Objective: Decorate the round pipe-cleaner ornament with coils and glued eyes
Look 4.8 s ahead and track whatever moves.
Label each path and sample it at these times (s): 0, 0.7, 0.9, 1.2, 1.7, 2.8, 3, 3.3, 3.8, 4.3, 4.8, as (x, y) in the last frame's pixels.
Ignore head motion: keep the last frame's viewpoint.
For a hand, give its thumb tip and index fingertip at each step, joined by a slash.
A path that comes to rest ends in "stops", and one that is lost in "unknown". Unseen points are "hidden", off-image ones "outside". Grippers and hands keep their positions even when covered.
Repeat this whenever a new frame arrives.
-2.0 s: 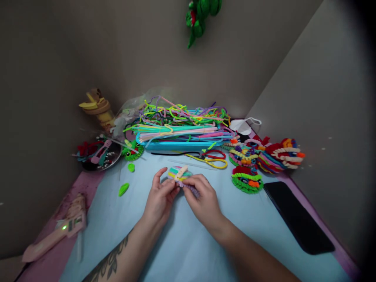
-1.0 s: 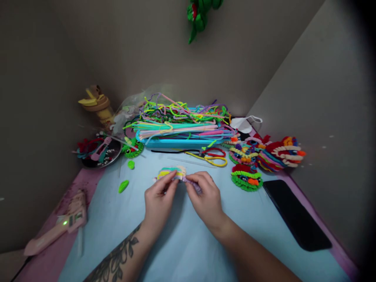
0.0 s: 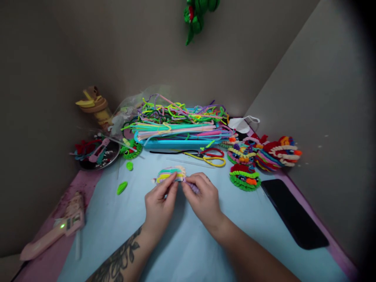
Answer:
left hand: (176, 184)/(176, 174) (178, 185)/(178, 173) (177, 183)/(177, 172) (178, 184)/(177, 172) (177, 183)/(177, 172) (162, 176)/(159, 171) (166, 179)/(161, 169) (170, 186)/(164, 167) (174, 182)/(166, 164) (175, 183)/(168, 166) (168, 181)/(166, 166)
right hand: (186, 183)/(184, 184) (188, 181)/(183, 180) (185, 183)/(183, 178) (187, 181)/(183, 180) (185, 182)/(182, 182) (182, 186)/(179, 182) (183, 183)/(181, 180) (184, 181)/(184, 177) (191, 178)/(189, 177) (190, 175)/(191, 173) (189, 175)/(191, 176)

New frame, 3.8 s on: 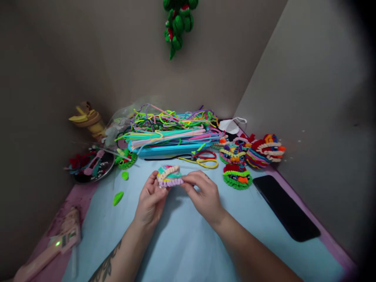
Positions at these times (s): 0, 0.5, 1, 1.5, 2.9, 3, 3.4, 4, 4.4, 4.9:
left hand: (166, 188)/(159, 171) (167, 189)/(161, 173) (160, 188)/(160, 173) (170, 184)/(159, 170) (165, 181)/(159, 171) (165, 181)/(161, 170) (165, 184)/(164, 172) (168, 186)/(168, 174) (168, 185)/(168, 173) (172, 186)/(169, 176)
right hand: (183, 182)/(180, 182) (182, 180)/(183, 177) (181, 180)/(184, 180) (179, 182)/(180, 181) (183, 177)/(184, 179) (183, 178)/(184, 178) (185, 178)/(188, 177) (187, 176)/(188, 179) (186, 177)/(185, 180) (186, 177)/(185, 181)

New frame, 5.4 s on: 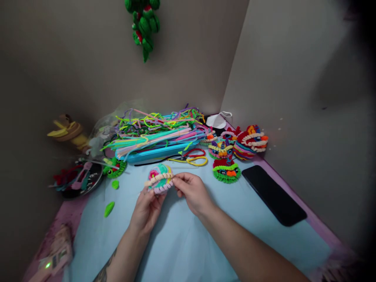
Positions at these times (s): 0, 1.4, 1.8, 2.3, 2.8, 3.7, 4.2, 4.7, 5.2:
left hand: (156, 188)/(155, 180) (159, 188)/(159, 177) (156, 186)/(155, 176) (154, 187)/(153, 178) (155, 187)/(155, 176) (155, 187)/(155, 175) (157, 190)/(155, 177) (159, 189)/(160, 178) (156, 188)/(152, 172)

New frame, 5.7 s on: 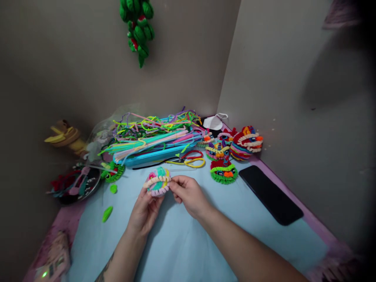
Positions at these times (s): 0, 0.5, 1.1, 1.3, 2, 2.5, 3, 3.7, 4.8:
round pastel pipe-cleaner ornament with cream and lilac coils: (158, 182) (159, 182) (158, 182) (158, 181) (156, 197) (153, 198) (154, 194) stops
left hand: (155, 189)/(154, 177) (155, 189)/(153, 177) (153, 191)/(152, 179) (155, 191)/(155, 177) (156, 203)/(154, 182) (157, 203)/(156, 200) (160, 204)/(161, 201) (157, 198)/(156, 196) (159, 203)/(158, 200)
right hand: (168, 182)/(169, 188) (169, 181)/(171, 188) (169, 181)/(168, 185) (168, 182)/(168, 182) (167, 202)/(163, 206) (165, 197)/(161, 197) (166, 194)/(159, 197) (168, 193)/(162, 195) (167, 194)/(167, 196)

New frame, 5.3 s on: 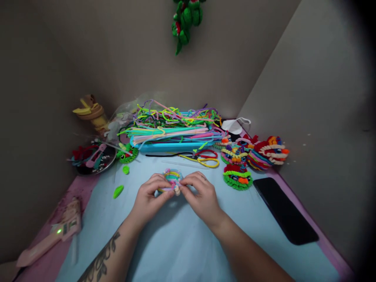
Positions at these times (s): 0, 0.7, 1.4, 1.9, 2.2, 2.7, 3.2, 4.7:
round pastel pipe-cleaner ornament with cream and lilac coils: (171, 182) (171, 185) (174, 190) (172, 185) (173, 187) (171, 192) (171, 184) (169, 175)
left hand: (175, 192)/(175, 190) (177, 195)/(178, 196) (176, 202)/(180, 208) (172, 194)/(172, 194) (172, 195)/(171, 194) (170, 194)/(169, 192) (160, 179)/(166, 167) (174, 184)/(160, 167)
right hand: (182, 184)/(180, 186) (180, 191)/(176, 192) (177, 202)/(177, 205) (180, 191)/(173, 185) (181, 187)/(177, 191) (179, 193)/(175, 195) (180, 182)/(179, 185) (181, 183)/(179, 182)

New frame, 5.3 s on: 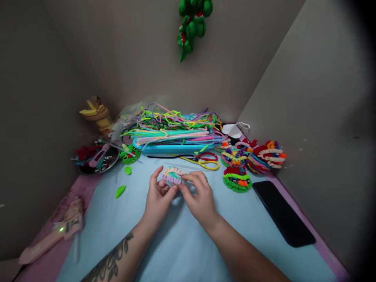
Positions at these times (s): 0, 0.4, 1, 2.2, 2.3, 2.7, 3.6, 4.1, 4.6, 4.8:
left hand: (178, 184)/(163, 167) (178, 186)/(165, 168) (176, 185)/(161, 167) (175, 183)/(164, 166) (175, 182)/(165, 167) (171, 187)/(168, 171) (165, 182)/(169, 179) (165, 179)/(170, 178) (157, 177)/(164, 172) (156, 177)/(164, 171)
right hand: (183, 184)/(180, 180) (183, 183)/(180, 183) (181, 183)/(179, 177) (190, 178)/(194, 163) (192, 174)/(195, 163) (188, 178)/(186, 168) (188, 181)/(182, 178) (183, 179)/(179, 179) (187, 177)/(183, 174) (193, 173)/(188, 173)

